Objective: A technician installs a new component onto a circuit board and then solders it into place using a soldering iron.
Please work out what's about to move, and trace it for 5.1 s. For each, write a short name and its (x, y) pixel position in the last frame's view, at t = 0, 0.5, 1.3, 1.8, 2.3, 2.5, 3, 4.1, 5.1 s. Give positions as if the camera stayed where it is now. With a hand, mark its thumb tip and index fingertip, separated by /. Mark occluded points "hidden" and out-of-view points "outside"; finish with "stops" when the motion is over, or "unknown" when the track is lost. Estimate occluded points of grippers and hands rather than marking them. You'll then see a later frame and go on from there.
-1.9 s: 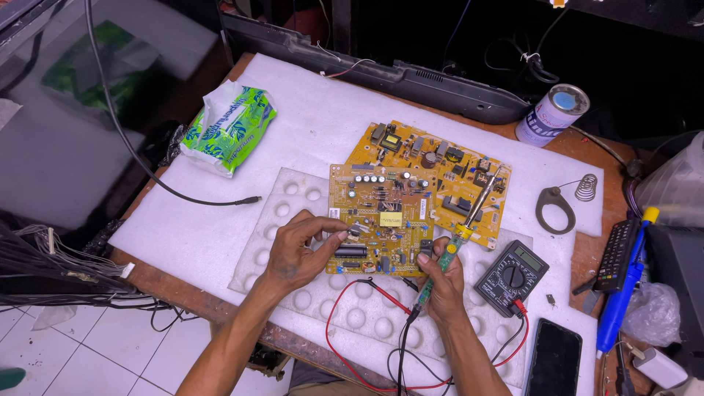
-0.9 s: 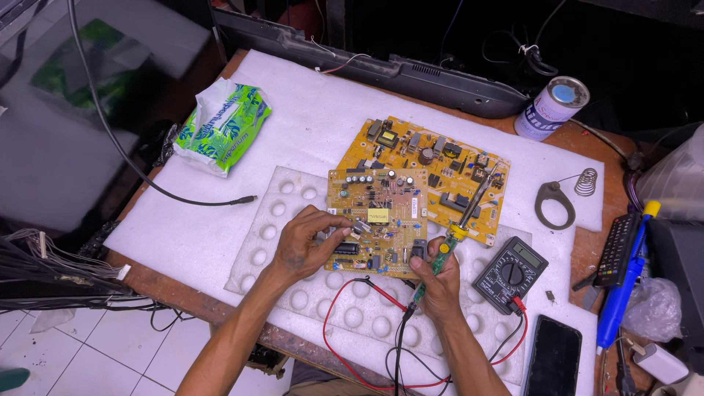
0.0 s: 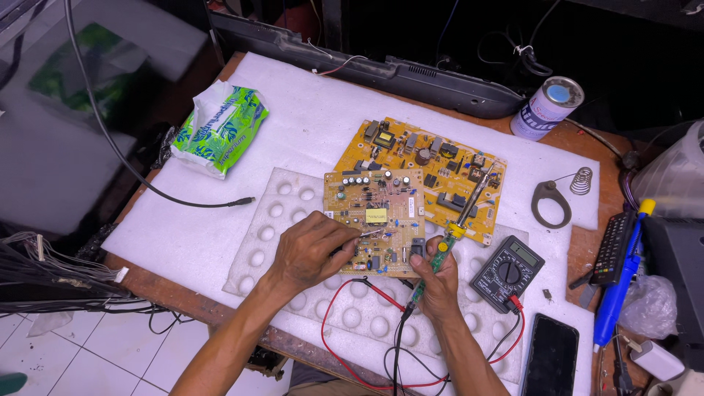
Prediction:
small black electronic component: (362, 236) hidden hidden hidden hidden hidden (383, 252) stops
left hand: (356, 237)/(359, 234) (358, 234)/(366, 231) (369, 238)/(368, 239) (349, 243)/(371, 247) (372, 243)/(388, 234) (383, 242)/(387, 228) (374, 258)/(378, 258) (373, 262)/(376, 262) (371, 257)/(376, 254)
right hand: (413, 254)/(431, 249) (417, 251)/(432, 249) (415, 250)/(432, 246) (419, 254)/(435, 252) (416, 253)/(431, 249) (419, 252)/(433, 248) (418, 255)/(437, 255) (421, 265)/(437, 262) (420, 263)/(437, 263)

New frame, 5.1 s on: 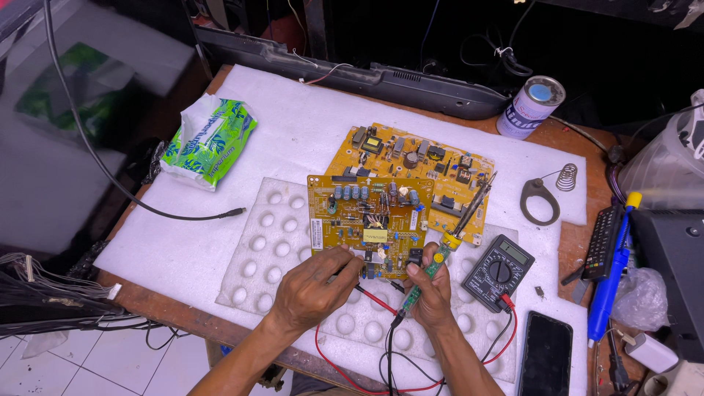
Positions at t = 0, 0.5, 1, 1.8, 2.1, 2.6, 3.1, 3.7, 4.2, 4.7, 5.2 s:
small square circuit board with green underside: (368, 225) (365, 228) (364, 223) (370, 229) (372, 229) (375, 232) (364, 231) (348, 237) (344, 240) stops
green and yellow soldering iron: (450, 242) (448, 244) (448, 243) (446, 246) (448, 248) (453, 255) (448, 242) (394, 246) (377, 248) (373, 250) (371, 252)
left hand: (357, 263)/(361, 260) (343, 257)/(359, 254) (351, 248)/(356, 247) (356, 258)/(369, 239) (359, 250)/(370, 242) (362, 257)/(373, 247) (362, 258)/(374, 241) (351, 263)/(360, 246) (345, 264)/(354, 247) stops
right hand: (409, 266)/(426, 265) (407, 269)/(425, 267) (407, 267)/(424, 267) (398, 271)/(422, 268) (399, 279)/(422, 272) (399, 287)/(423, 277) (396, 269)/(421, 261) (369, 279)/(383, 264) (363, 277)/(380, 269) (367, 273)/(382, 268) (369, 273)/(381, 268)

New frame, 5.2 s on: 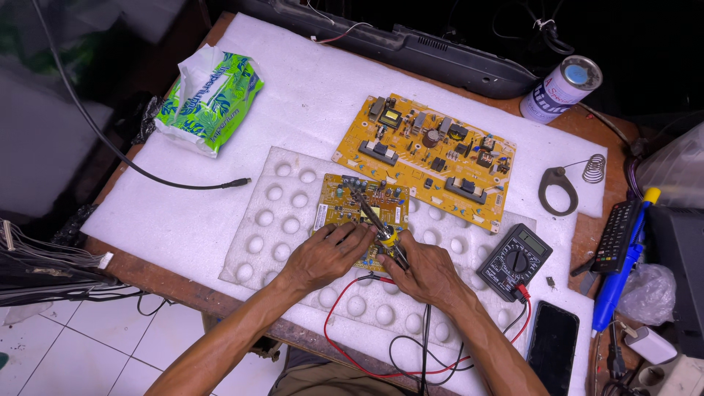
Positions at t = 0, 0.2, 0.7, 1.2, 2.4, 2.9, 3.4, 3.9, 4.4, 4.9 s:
small square circuit board with green underside: (361, 222) (361, 223) (364, 200) (344, 202) (357, 209) (358, 210) (359, 213) (362, 222) (393, 246) (402, 249)
green and yellow soldering iron: (388, 236) (392, 234) (492, 232) (407, 250) (395, 252) (395, 255) (397, 258) (432, 273) (493, 275) (504, 279)
left hand: (365, 247)/(373, 231) (364, 248)/(374, 232) (344, 220)/(351, 198) (321, 205)/(323, 193) (335, 212)/(338, 199) (337, 214)/(340, 198) (339, 217)/(340, 199) (338, 231)/(343, 216) (385, 287)/(392, 283) (388, 284)/(397, 280)
right hand: (385, 258)/(399, 253) (384, 260)/(400, 254) (452, 248)/(463, 237) (404, 271)/(412, 237) (398, 270)/(403, 252) (399, 275)/(405, 256) (402, 278)/(407, 259) (430, 293)/(433, 281) (434, 303)/(459, 293) (437, 305)/(465, 294)

